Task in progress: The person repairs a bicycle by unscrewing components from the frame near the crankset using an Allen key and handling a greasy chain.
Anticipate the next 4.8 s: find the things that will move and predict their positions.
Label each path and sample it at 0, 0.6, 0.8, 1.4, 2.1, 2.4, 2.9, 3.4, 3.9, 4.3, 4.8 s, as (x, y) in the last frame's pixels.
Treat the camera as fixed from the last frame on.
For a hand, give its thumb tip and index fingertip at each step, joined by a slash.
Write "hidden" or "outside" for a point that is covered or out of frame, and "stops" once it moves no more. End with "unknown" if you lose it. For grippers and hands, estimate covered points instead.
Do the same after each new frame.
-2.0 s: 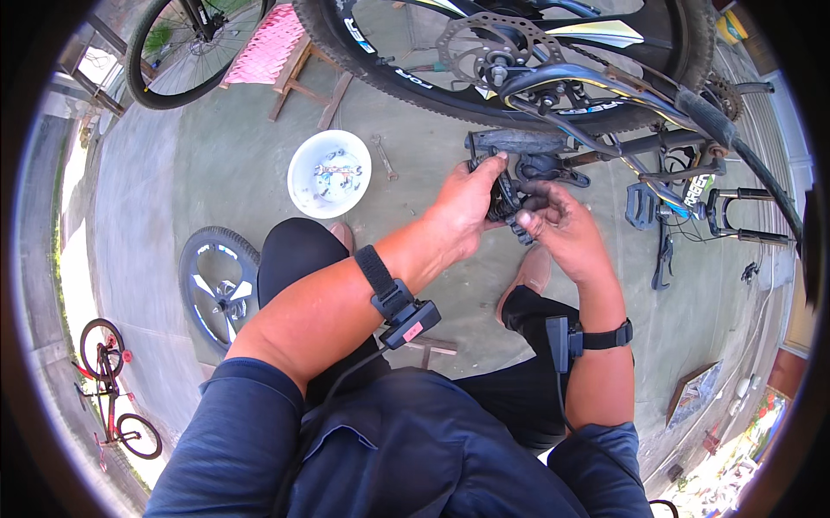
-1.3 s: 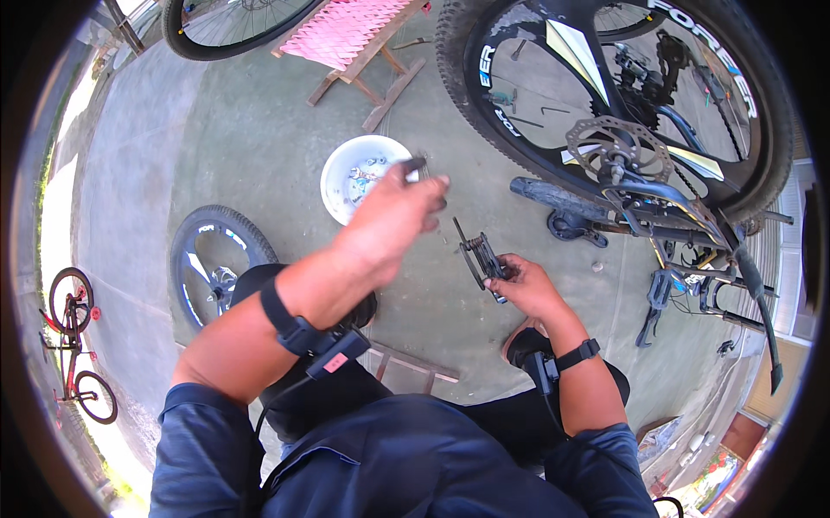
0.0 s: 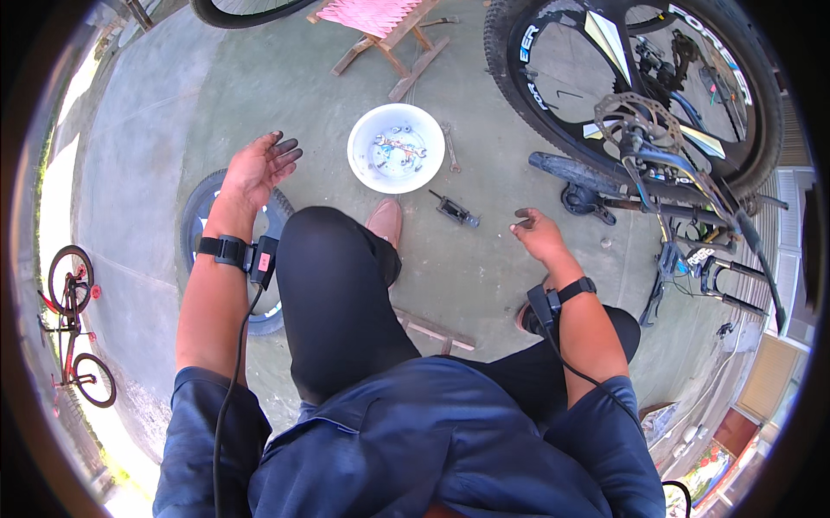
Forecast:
left hand: (274, 136)/(283, 138) (243, 147)/(260, 139) (300, 91)/(325, 83) (363, 89)/(376, 85) (407, 105)/(409, 106) (390, 142)/(394, 155) (255, 25)/(258, 51) outside outside stops
right hand: (513, 228)/(519, 215) (553, 236)/(559, 221) (525, 240)/(532, 224) (473, 240)/(480, 227) (456, 185)/(462, 178) (468, 221)/(474, 211) (452, 123)/(458, 117) (402, 48)/(412, 63) (460, 38)/(461, 40) (500, 59)/(504, 65) (527, 90)/(537, 97)

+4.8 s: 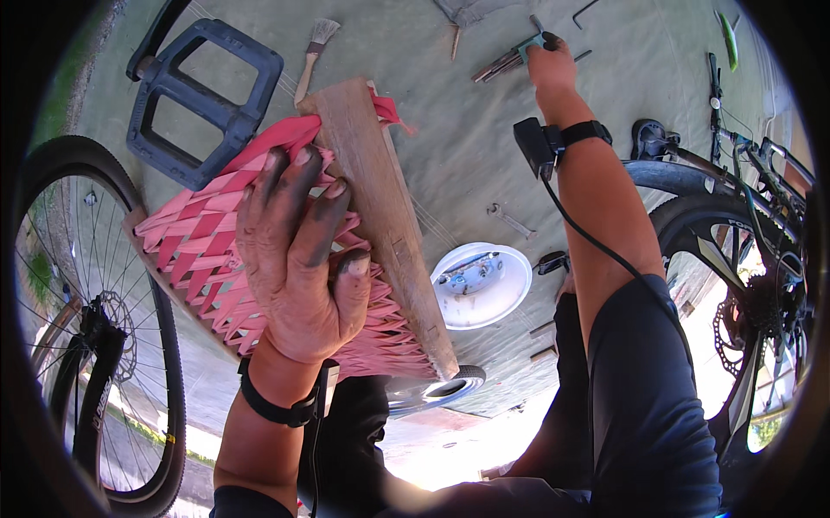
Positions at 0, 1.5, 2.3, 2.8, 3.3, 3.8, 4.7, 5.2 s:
larger black Allen key: (580, 57) (568, 70) (546, 74) (489, 160) (511, 473) (654, 489) (650, 384) (689, 345)
smaller black Allen key: (582, 12) hidden hidden hidden (560, 437) hidden hidden hidden
left hand: (358, 254)/(336, 186) (364, 250)/(342, 181) (366, 235)/(345, 177) (346, 218)/(330, 167) (463, 382)/(481, 347) (629, 482)/(620, 473) (609, 369)/(603, 364) (637, 301)/(625, 294)
right hand: (532, 46)/(542, 37) (542, 92)/(552, 92) (529, 93)/(540, 91) (490, 184)/(498, 181) (538, 464)/(539, 457) (642, 475)/(642, 468) (651, 370)/(642, 366) (677, 322)/(672, 317)

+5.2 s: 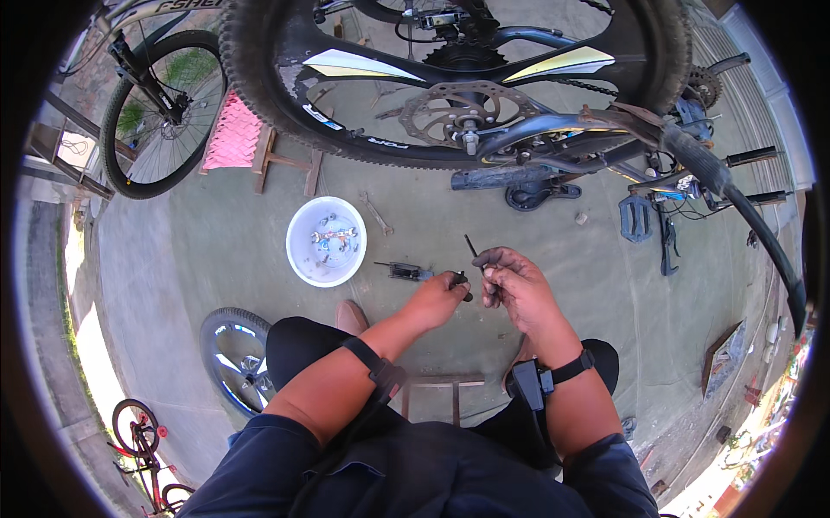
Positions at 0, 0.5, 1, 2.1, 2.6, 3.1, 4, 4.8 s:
larger black Allen key: (475, 253) (458, 326) (442, 307) (514, 204) (508, 199) (521, 201) stops
left hand: (464, 288)/(458, 290) (449, 321)/(465, 321) (437, 296)/(447, 295) (514, 198)/(521, 199) (509, 194)/(519, 191) (523, 193)/(534, 190) (518, 187)/(532, 185) (514, 187)/(529, 187)
right hand: (489, 270)/(478, 261) (478, 372)/(473, 359) (488, 335)/(490, 313) (659, 202)/(649, 188) (597, 205)/(592, 194) (566, 202)/(560, 193) (567, 204)/(561, 195) (661, 165)/(669, 143)

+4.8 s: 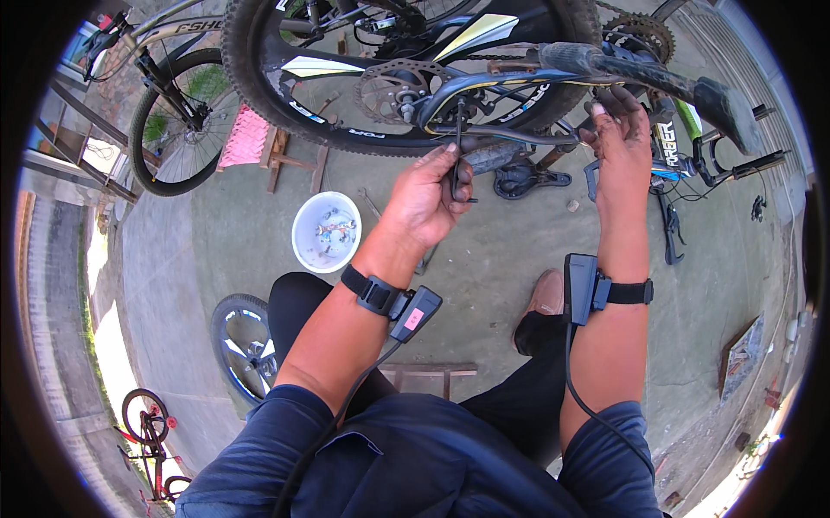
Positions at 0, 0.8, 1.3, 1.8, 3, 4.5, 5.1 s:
left hand: (452, 148)/(469, 149) (455, 147)/(472, 148) (473, 140)/(476, 150) (464, 141)/(469, 147) (468, 134)/(472, 143) (461, 140)/(469, 139) (461, 139)/(473, 138)
right hand: (599, 109)/(610, 90) (597, 86)/(587, 76) (586, 81)/(572, 69) (586, 84)/(573, 71) (588, 83)/(576, 74) stops

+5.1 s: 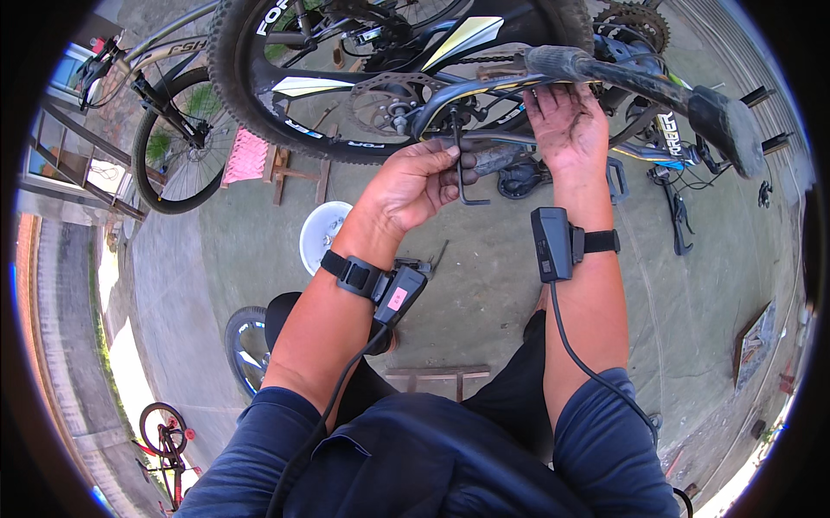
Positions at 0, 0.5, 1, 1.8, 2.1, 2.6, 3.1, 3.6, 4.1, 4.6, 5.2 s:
larger black Allen key: (459, 163) (458, 164) (463, 163) (464, 164) (465, 165) (464, 167) (444, 201) (425, 235) (417, 231) stops
left hand: (455, 147)/(467, 145) (455, 147)/(464, 149) (461, 147)/(462, 151) (457, 145)/(467, 146) (464, 146)/(465, 150) (465, 146)/(467, 156) (447, 192)/(450, 200) (428, 232)/(430, 242) (421, 228)/(422, 239) stops
right hand: (579, 78)/(570, 74) (579, 78)/(569, 72) (579, 78)/(571, 74) (579, 79)/(571, 73) (578, 78)/(570, 72) (580, 78)/(569, 73) (573, 79)/(557, 72) (501, 104)/(507, 95) (498, 101)/(507, 93) (482, 111)/(487, 119) (484, 121)/(477, 126)

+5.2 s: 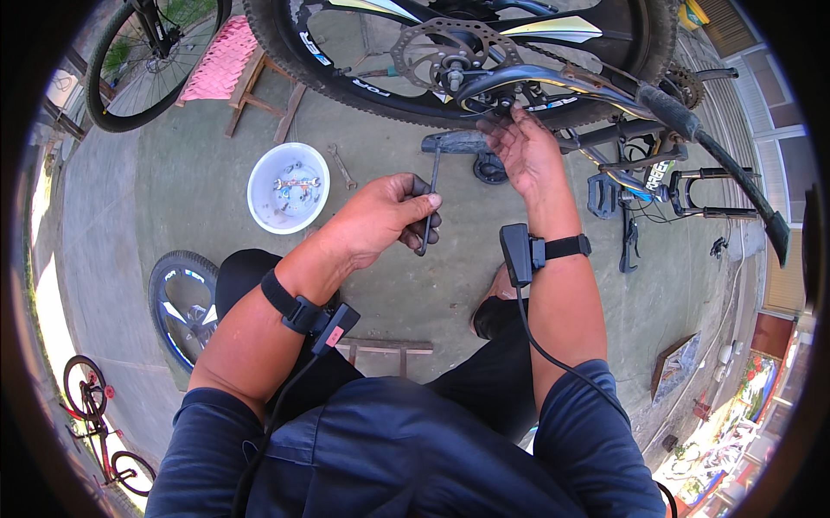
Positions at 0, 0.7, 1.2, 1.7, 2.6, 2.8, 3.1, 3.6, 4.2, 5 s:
right hand: (517, 106)/(506, 107) (577, 91)/(569, 92) (584, 93)/(571, 95) (540, 103)/(537, 99) (531, 106)/(532, 106) (532, 107)/(532, 106) (531, 104)/(532, 103) (530, 103)/(533, 105) (534, 105)/(534, 100) (532, 101)/(540, 96)

